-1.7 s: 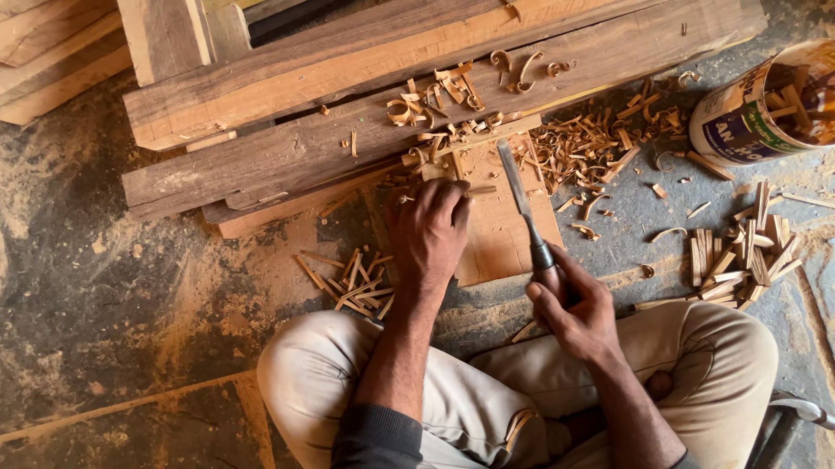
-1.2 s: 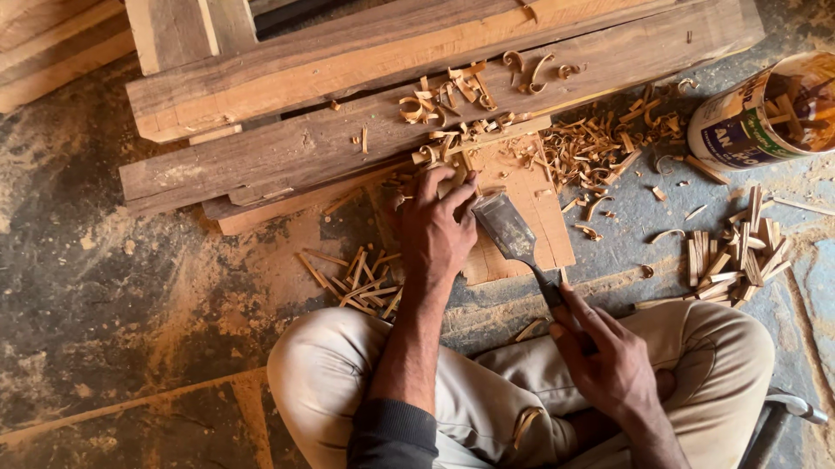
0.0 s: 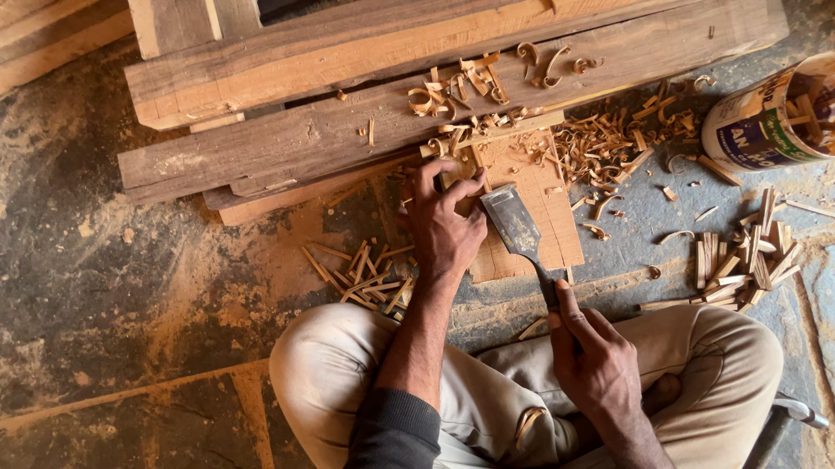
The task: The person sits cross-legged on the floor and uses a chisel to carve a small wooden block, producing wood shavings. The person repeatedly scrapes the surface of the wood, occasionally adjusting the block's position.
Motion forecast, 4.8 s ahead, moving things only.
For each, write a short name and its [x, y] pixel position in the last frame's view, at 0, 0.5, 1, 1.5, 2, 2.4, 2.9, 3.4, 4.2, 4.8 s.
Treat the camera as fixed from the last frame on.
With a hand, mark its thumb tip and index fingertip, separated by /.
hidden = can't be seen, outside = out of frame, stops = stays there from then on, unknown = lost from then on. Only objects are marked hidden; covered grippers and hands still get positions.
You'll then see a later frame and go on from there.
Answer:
wide chisel with wooden handle: [536, 262] [537, 265] [532, 267] [526, 261] [559, 260] [539, 262] [525, 261] [511, 222] [508, 223] [590, 240]
small thin wooden stick: [480, 167] [481, 172] [479, 172] [477, 170] [479, 172] [479, 172] [478, 169] hidden hidden [497, 180]
left hand: [480, 211]/[476, 191] [484, 200]/[446, 167] [484, 200]/[446, 171] [473, 204]/[446, 175] [488, 199]/[445, 169] [484, 200]/[457, 170] [470, 218]/[479, 211] [485, 202]/[477, 183] [484, 209]/[481, 193] [495, 185]/[475, 169]
right hand: [551, 317]/[560, 278] [549, 321]/[560, 281] [545, 320]/[555, 281] [536, 306]/[545, 266] [578, 322]/[587, 282] [557, 322]/[560, 276] [531, 314]/[541, 271] [520, 270]/[528, 225] [508, 274]/[521, 233] [618, 293]/[589, 250]

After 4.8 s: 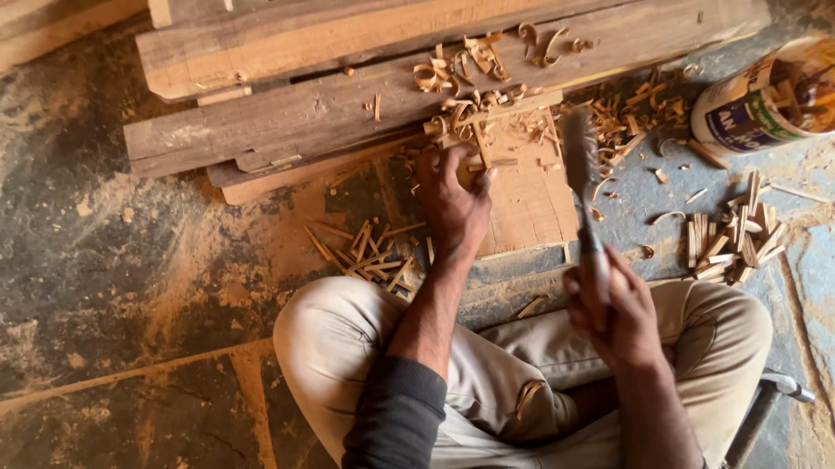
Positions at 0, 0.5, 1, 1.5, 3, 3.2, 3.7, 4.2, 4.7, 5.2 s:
wide chisel with wooden handle: [586, 219] [568, 216] [565, 217] [554, 221] [529, 241] [525, 236] [531, 243] [530, 243] [516, 219] [521, 225]
small thin wooden stick: [496, 164] [496, 162] [497, 164] [495, 164] [482, 147] [482, 149] [485, 152] [485, 153] [476, 143] hidden
left hand: [494, 170]/[475, 153] [491, 164]/[475, 167] [496, 172]/[478, 166] [491, 175]/[477, 150] [482, 176]/[481, 161] [474, 183]/[479, 174] [496, 176]/[468, 163] [494, 178]/[484, 177] [494, 187]/[489, 193] [497, 187]/[491, 175]
right hand: [614, 267]/[585, 230] [587, 281]/[562, 227] [591, 278]/[560, 228] [568, 288]/[585, 237] [536, 302]/[547, 258] [532, 281]/[540, 234] [543, 304]/[554, 260] [542, 302]/[551, 257] [522, 271]/[532, 228] [530, 285]/[538, 240]

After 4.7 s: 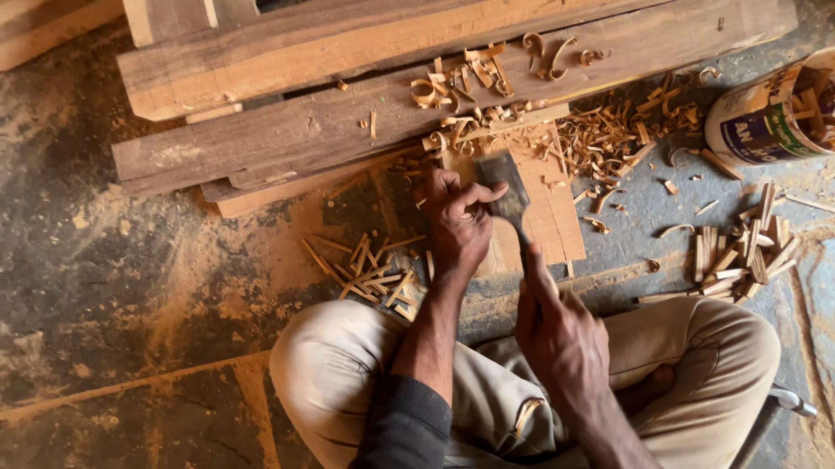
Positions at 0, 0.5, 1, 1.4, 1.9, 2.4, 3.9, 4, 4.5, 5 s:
wide chisel with wooden handle: [519, 232] [523, 239] [513, 213] [512, 209] [644, 227] [699, 233] [547, 254] [546, 255] [544, 256] [539, 255]
small thin wooden stick: [479, 150] hidden hidden hidden [500, 174] [500, 174] [495, 151] [495, 151] [498, 153] [496, 160]
left hand: [497, 195]/[491, 202] [500, 194]/[494, 184] [484, 196]/[494, 179] [486, 199]/[495, 178] [497, 179]/[484, 170] [495, 181]/[492, 170] [495, 199]/[499, 164] [496, 200]/[500, 164] [494, 189]/[498, 179] [507, 196]/[502, 202]
right hand: [524, 287]/[535, 242] [532, 302]/[541, 255] [518, 267]/[525, 223] [517, 261]/[524, 222] [650, 270]/[617, 237] [681, 284]/[652, 238] [563, 316]/[572, 267] [562, 315]/[571, 269] [551, 313]/[567, 269] [544, 309]/[559, 264]

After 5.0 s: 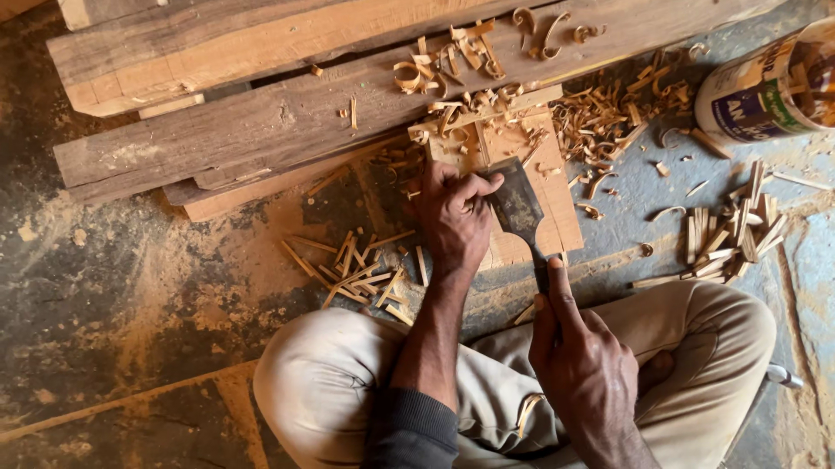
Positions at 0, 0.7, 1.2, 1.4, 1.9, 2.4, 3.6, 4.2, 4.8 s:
wide chisel with wooden handle: [534, 245] [526, 236] [518, 210] [524, 223] [516, 201] [623, 218] [610, 211] [538, 239] [532, 241]
small thin wooden stick: [484, 147] [482, 142] [481, 136] [480, 134] [476, 146] [472, 158] [445, 169] [465, 143] [470, 141]
left hand: [496, 184]/[492, 191] [488, 189]/[493, 184] [481, 194]/[498, 153] [478, 207]/[491, 165] [481, 175]/[477, 143] [480, 161]/[470, 153] [436, 144]/[418, 146] [469, 178]/[463, 144] [470, 179]/[472, 147]
right hand: [541, 300]/[555, 253] [529, 294]/[549, 251] [520, 264]/[541, 221] [525, 280]/[544, 238] [515, 241]/[530, 206] [639, 258]/[603, 228] [639, 257]/[590, 217] [564, 299]/[572, 257] [554, 299]/[559, 258]

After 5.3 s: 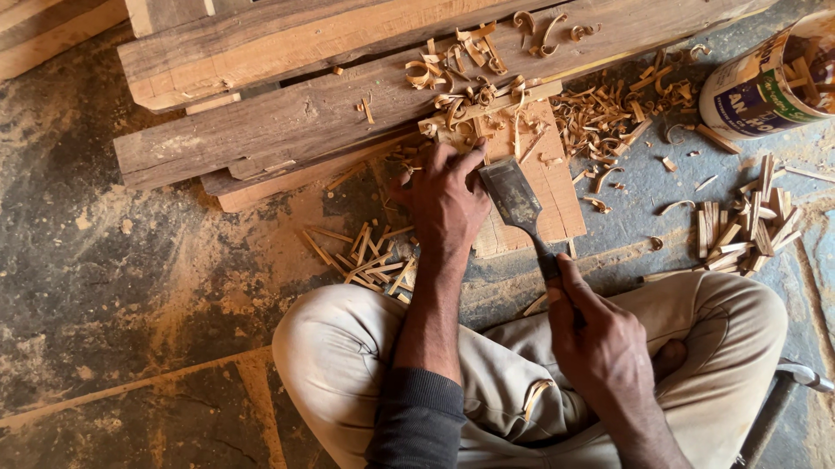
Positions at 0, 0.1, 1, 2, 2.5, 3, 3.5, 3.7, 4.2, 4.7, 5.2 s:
wide chisel with wooden handle: [535, 237] [532, 236] [536, 219] [525, 231] [535, 237] [528, 229] [523, 217] [515, 195] [609, 195] [560, 233] [540, 231]
small thin wooden stick: [480, 143] [479, 142] [480, 144] [482, 146] [487, 148] [488, 147] [486, 140] [489, 146] [499, 161] [499, 159] [485, 142]
left hand: [484, 190]/[480, 151] [486, 185]/[480, 151] [487, 176]/[471, 156] [490, 183]/[491, 183] [489, 190]/[494, 174] [495, 180]/[497, 182] [493, 187]/[501, 165] [487, 182]/[498, 157] [497, 166]/[482, 149] [491, 169]/[488, 142] [494, 193]/[487, 138]
right hand: [556, 292]/[563, 258] [552, 292]/[560, 257] [554, 272]/[563, 237] [528, 279]/[541, 236] [543, 287]/[550, 239] [531, 285]/[543, 236] [525, 261]/[535, 217] [517, 243]/[528, 202] [628, 227]/[599, 216] [578, 294]/[589, 255] [558, 296]/[570, 248]

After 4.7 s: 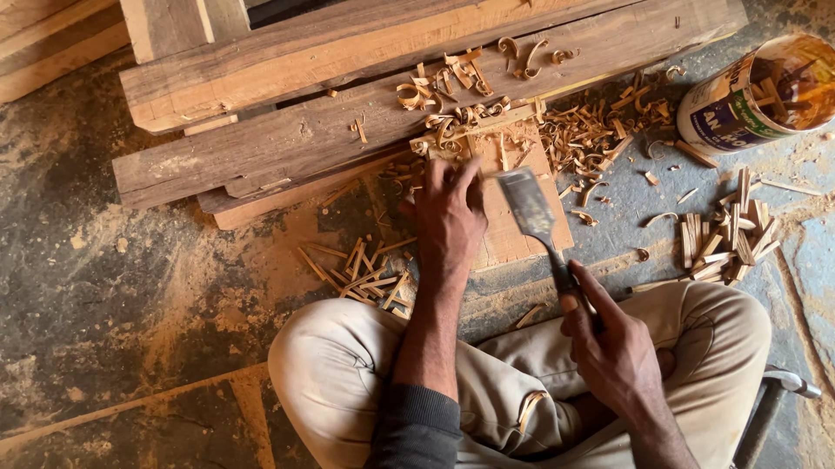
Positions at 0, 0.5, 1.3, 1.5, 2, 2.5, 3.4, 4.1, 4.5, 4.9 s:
wide chisel with wooden handle: [549, 245] [530, 244] [514, 225] [511, 221] [565, 217] [573, 235] [548, 246] [532, 246] [533, 244] [525, 242]
small thin wooden stick: [489, 175] [475, 158] [470, 154] [476, 160] [491, 176] [493, 175] [479, 162] stops
left hand: [481, 184]/[478, 159] [485, 208]/[477, 155] [483, 209]/[491, 175] [480, 205]/[489, 173] [487, 185]/[477, 170] [477, 192]/[491, 179] [488, 184]/[487, 161] [465, 199]/[481, 153] [482, 208]/[474, 154] [489, 190]/[487, 193]
right hand: [568, 304]/[579, 266] [549, 307]/[560, 259] [523, 281]/[534, 236] [517, 270]/[525, 227] [584, 252]/[568, 236] [586, 291]/[599, 257] [568, 311]/[583, 269] [553, 305]/[561, 259] [550, 301]/[554, 259] [534, 298]/[543, 251]

